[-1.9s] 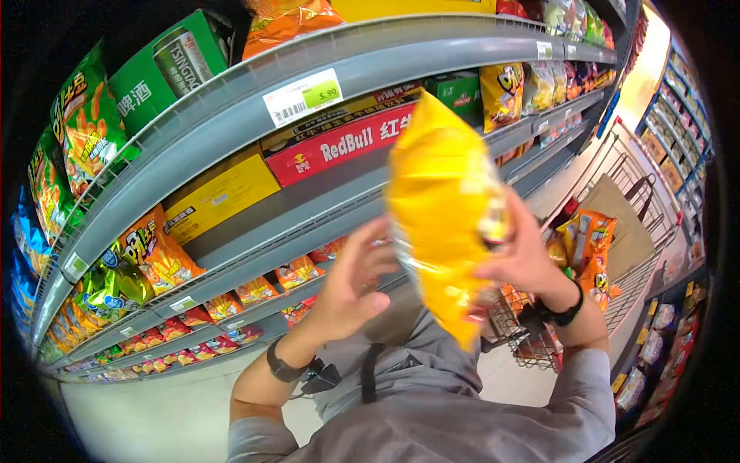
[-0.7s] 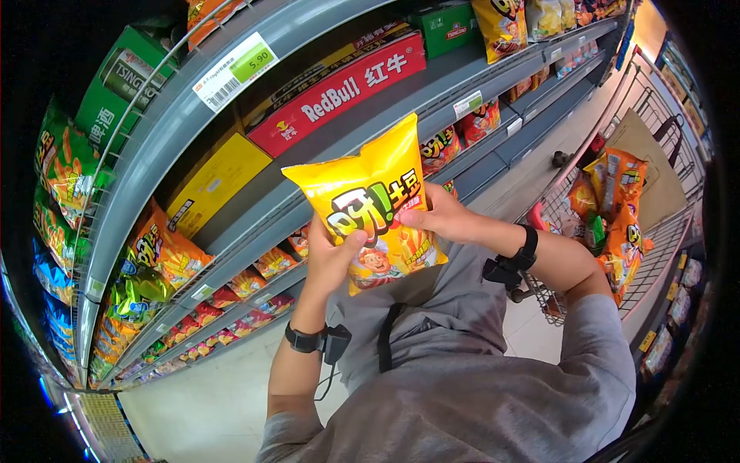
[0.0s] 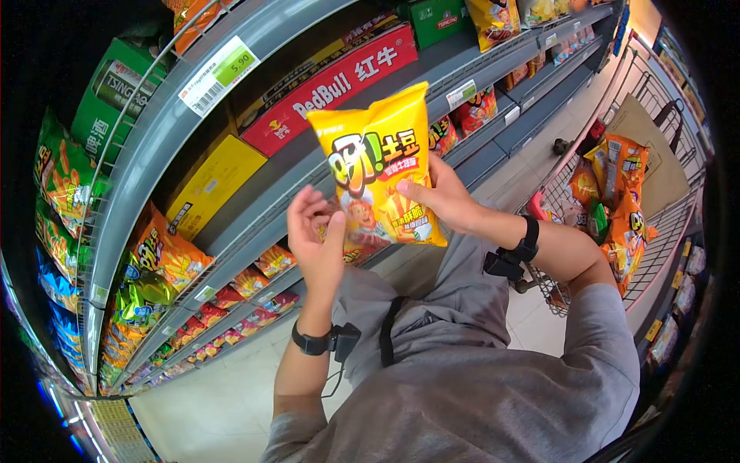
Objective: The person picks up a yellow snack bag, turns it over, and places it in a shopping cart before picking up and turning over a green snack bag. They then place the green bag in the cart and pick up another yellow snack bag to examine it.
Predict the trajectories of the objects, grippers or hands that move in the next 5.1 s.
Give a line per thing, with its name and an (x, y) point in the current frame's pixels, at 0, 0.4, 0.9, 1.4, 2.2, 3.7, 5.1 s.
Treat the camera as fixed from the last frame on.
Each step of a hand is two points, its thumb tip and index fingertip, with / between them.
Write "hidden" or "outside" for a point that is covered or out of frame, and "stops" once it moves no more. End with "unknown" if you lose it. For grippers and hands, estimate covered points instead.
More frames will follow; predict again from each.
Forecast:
yellow snack bag: (377, 176) (323, 179) (366, 213) (367, 205) (363, 207) (368, 200) (341, 155)
left hand: (342, 214)/(312, 187) (356, 223)/(313, 187) (364, 254)/(339, 209) (378, 250)/(344, 207) (354, 224)/(329, 191) (344, 209)/(341, 191) (377, 222)/(334, 175)
right hand: (399, 185)/(398, 159) (399, 249)/(379, 189) (399, 221)/(390, 174) (400, 223)/(393, 170) (395, 222)/(383, 189) (396, 200)/(381, 190) (400, 225)/(396, 150)

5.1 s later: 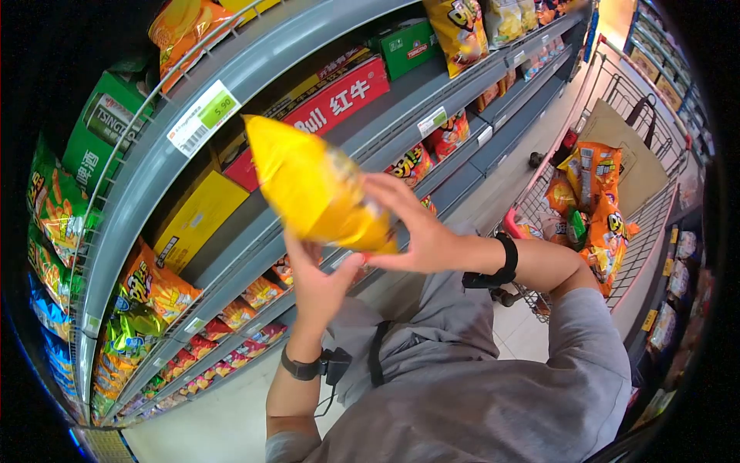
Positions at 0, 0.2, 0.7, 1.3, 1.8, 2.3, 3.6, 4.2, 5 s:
yellow snack bag: (318, 191) (304, 179) (388, 49) (411, 42) (418, 49) stops
orange snack bag: (606, 243) (606, 243) (606, 243) (606, 243) (606, 243) (605, 241) (332, 244) (331, 250) (350, 238)
left hand: (355, 251)/(312, 210) (309, 208)/(294, 187) (390, 89)/(374, 70) (408, 43)/(389, 39) (414, 63)/(381, 46) (591, 233)/(619, 204) (325, 305)/(275, 233) (304, 247)/(291, 225) (336, 261)/(308, 228)
right hand: (376, 252)/(368, 184) (382, 226)/(370, 165) (431, 77)/(430, 41) (434, 70)/(439, 46) (624, 129)/(618, 111) (620, 228)/(630, 223) (339, 247)/(325, 168) (351, 254)/(336, 215) (362, 232)/(354, 214)

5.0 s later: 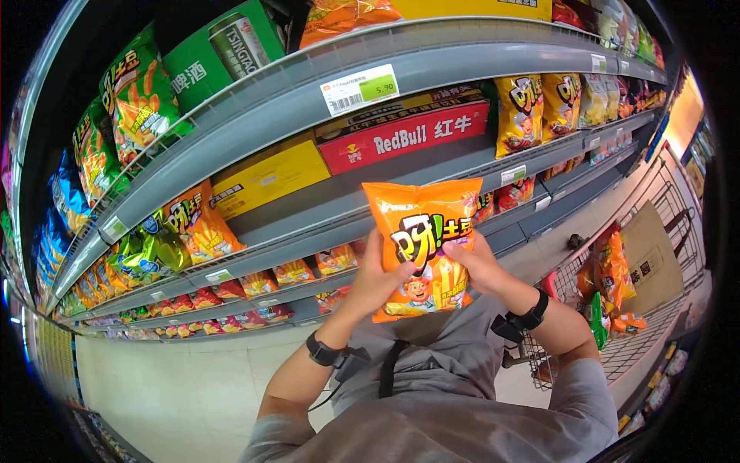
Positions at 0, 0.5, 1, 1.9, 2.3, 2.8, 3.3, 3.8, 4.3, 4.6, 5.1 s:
orange snack bag: (424, 249) (419, 245) (414, 246) (412, 242) (410, 241) (416, 246) (366, 231) (350, 255) (373, 245) (384, 232) (372, 207)
left hand: (413, 263)/(394, 226) (409, 250)/(394, 225) (396, 239)/(394, 225) (394, 238)/(388, 222) unknown
right hand: (444, 246)/(437, 229) (446, 253)/(437, 230) (449, 238)/(430, 238) (436, 264)/(429, 237) (434, 268)/(428, 238) (440, 254)/(435, 233) (411, 304)/(409, 234) (370, 260)/(371, 232) (390, 242)/(384, 240) (410, 222)/(396, 227) (394, 228)/(395, 200)

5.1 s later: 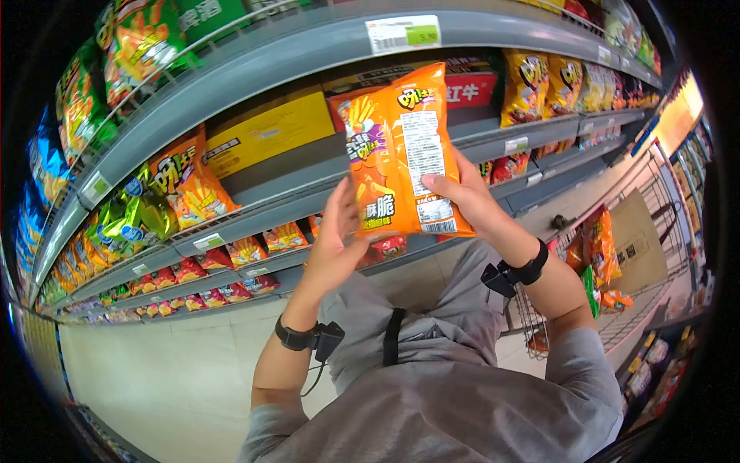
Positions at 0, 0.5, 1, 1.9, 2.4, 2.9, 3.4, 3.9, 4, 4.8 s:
orange snack bag: (399, 156) (284, 186) (240, 160) (249, 153) stops
green snack bag: (591, 289) (591, 289) (591, 289) (591, 289) (591, 289) (591, 289) (592, 292) (585, 292) (584, 290) (510, 239)
left hand: (371, 237)/(345, 181) (280, 215)/(272, 194) (218, 170)/(197, 149) (234, 166)/(206, 150) (260, 181)/(252, 153) (475, 206)/(486, 189) (558, 292)/(572, 282) (553, 292)/(569, 282) (552, 293)/(570, 282) (458, 211)/(492, 241)
right hand: (426, 178)/(421, 152) (325, 213)/(309, 168) (264, 159)/(266, 124) (274, 154)/(276, 125) (307, 170)/(304, 135) (561, 274)/(565, 250) (596, 302)/(598, 301) (588, 304)/(593, 301) (588, 301)/(591, 299) (549, 287)/(552, 281)

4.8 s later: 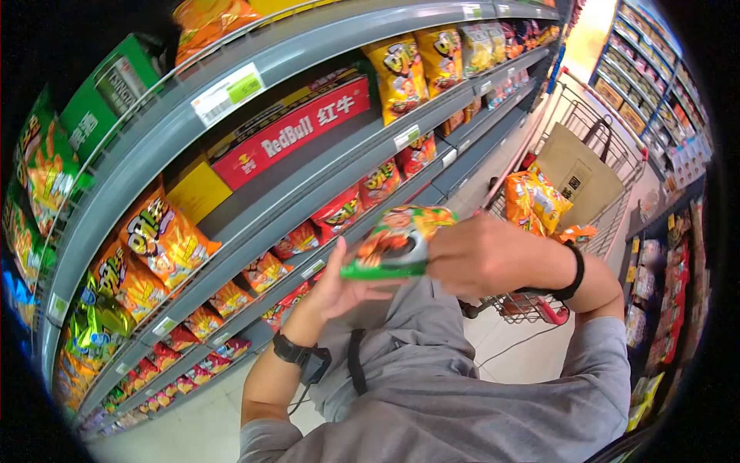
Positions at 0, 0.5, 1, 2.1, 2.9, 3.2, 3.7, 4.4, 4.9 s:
green snack bag: (395, 243) (317, 253) (320, 238) (337, 256) (331, 235) (334, 232) (343, 211) (323, 235) (334, 247)
left hand: (340, 234)/(394, 246) (297, 263)/(278, 233) (318, 248)/(287, 214) (300, 215)/(299, 214) (306, 227)/(299, 215) (329, 238)/(304, 216) (326, 243)/(298, 213) (318, 255)/(301, 228) (309, 233)/(302, 224)
right hand: (450, 278)/(449, 271) (372, 236)/(361, 215) (342, 244)/(332, 206) (355, 237)/(340, 215) (352, 228)/(340, 215) (352, 227)/(345, 211) (357, 216)/(354, 196) (359, 233)/(347, 201) (358, 240)/(347, 208)

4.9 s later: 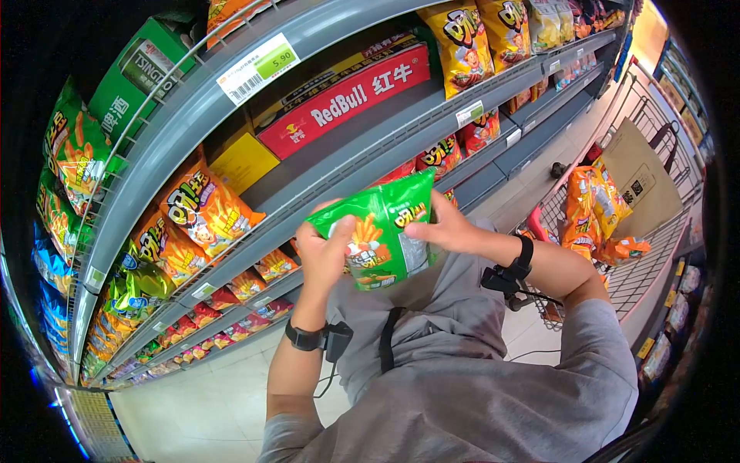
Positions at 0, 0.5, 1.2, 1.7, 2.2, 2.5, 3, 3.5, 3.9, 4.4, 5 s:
green snack bag: (379, 231) (383, 241) (381, 221) (386, 207) (376, 217) (355, 174) (59, 169) (45, 114) (82, 81) (78, 113) (89, 104)
left hand: (352, 218)/(346, 205) (358, 221)/(353, 213) (361, 224)/(352, 204) (374, 235)/(365, 207) (365, 259)/(352, 217) (290, 296)/(228, 219) (53, 192)/(47, 157) (36, 132)/(32, 115) (68, 107)/(57, 94) (76, 137)/(50, 125) (77, 142)/(54, 124)
right hand: (405, 230)/(397, 192) (414, 202)/(400, 187) (406, 207)/(390, 198) (412, 198)/(395, 192) (417, 200)/(390, 190) (396, 218)/(389, 151) (84, 178)/(60, 92) unknown

